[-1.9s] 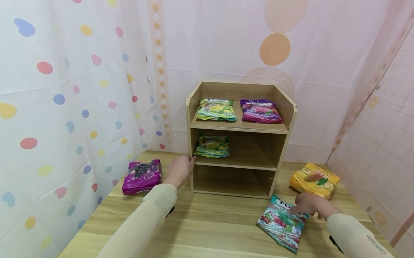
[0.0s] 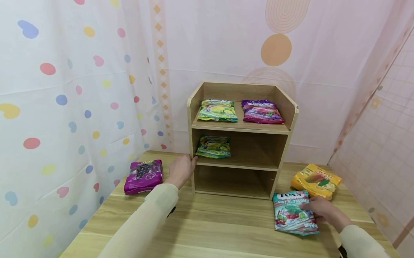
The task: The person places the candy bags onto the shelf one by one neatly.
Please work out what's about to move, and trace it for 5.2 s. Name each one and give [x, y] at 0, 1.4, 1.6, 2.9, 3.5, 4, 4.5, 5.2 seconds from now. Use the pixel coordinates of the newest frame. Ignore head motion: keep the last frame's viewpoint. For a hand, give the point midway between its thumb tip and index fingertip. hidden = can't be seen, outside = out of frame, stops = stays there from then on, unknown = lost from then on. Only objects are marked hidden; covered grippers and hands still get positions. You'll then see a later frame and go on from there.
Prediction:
teal Fox's mint candy bag: [294, 213] [295, 203] [289, 199] [263, 182] [256, 173] [254, 162] stops
right hand: [291, 205] [295, 200] [288, 196] [264, 182] [259, 171] [255, 160] [254, 158] [238, 174]

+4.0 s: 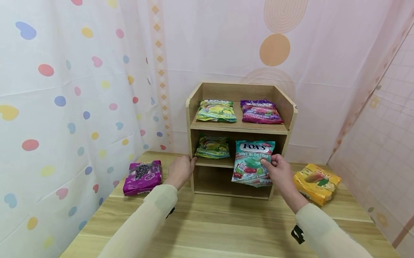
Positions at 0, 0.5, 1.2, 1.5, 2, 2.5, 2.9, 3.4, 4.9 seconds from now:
teal Fox's mint candy bag: [253, 163] [250, 163] [251, 160] [252, 160] [253, 157] [253, 154] [253, 153] stops
right hand: [254, 160] [253, 158] [238, 174] [242, 175] [243, 172] [241, 173] [240, 175] stops

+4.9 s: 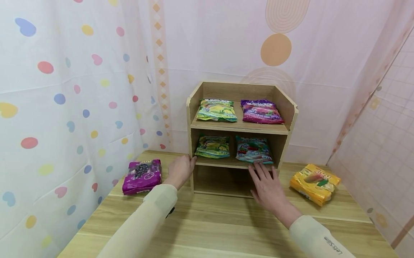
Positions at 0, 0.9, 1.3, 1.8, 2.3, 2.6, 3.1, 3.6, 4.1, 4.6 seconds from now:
yellow mango gummy bag: [315, 183] [315, 183] [315, 183] [315, 182] [315, 182] [315, 183] [314, 183] [310, 185] [310, 191] [310, 193]
right hand: [240, 177] [252, 186] [267, 193] [286, 181] [286, 193] [286, 195] [288, 196] [294, 200] [287, 185] [287, 186]

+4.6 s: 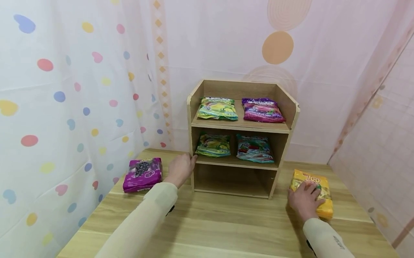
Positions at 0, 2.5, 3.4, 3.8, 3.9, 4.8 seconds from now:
yellow mango gummy bag: [311, 192] [299, 194] [299, 191] [304, 188] [305, 188] [301, 195]
right hand: [287, 185] [299, 196] [300, 189] [301, 185] [302, 184] [301, 193]

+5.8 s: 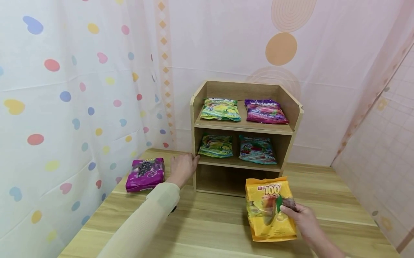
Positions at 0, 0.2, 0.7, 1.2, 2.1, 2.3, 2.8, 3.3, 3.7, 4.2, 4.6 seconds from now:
yellow mango gummy bag: [270, 209] [266, 208] [258, 203] [254, 190] [255, 191] [255, 191] [254, 186] [254, 183] stops
right hand: [268, 204] [264, 202] [257, 199] [261, 187] [242, 210] [245, 207] [244, 197] [242, 191] [238, 203] [236, 208] [237, 204]

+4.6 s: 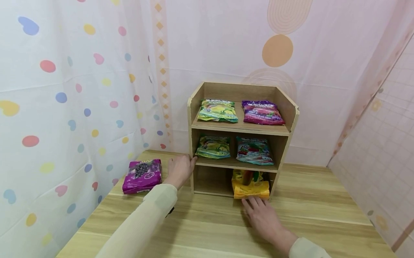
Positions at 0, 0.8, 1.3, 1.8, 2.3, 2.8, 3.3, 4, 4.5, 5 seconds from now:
right hand: [234, 205] [233, 204] [233, 203] [234, 204] [245, 199] [264, 191] [272, 169] [270, 152] stops

